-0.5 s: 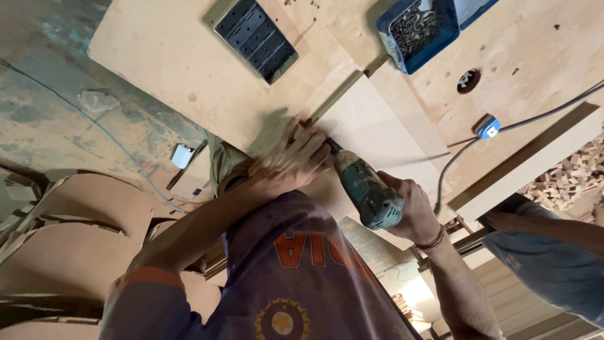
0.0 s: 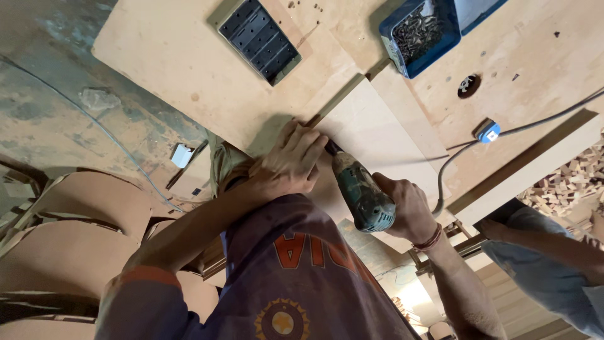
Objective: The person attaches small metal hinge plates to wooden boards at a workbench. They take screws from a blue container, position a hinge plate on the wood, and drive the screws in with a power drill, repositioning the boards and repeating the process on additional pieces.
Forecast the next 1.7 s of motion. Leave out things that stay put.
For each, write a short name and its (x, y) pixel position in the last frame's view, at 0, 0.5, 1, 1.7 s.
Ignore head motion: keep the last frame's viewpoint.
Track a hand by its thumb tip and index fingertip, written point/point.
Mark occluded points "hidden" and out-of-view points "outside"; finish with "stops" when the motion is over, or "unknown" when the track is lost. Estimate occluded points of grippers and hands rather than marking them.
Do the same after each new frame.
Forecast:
teal corded power drill: (361, 191) (360, 191) (399, 209) (375, 211)
left hand: (313, 162)/(321, 137) (311, 167)/(322, 137) (399, 40)/(412, 28) (387, 58)/(388, 55)
right hand: (366, 218)/(373, 182) (363, 220)/(381, 175) (389, 233)/(406, 201) (368, 226)/(382, 204)

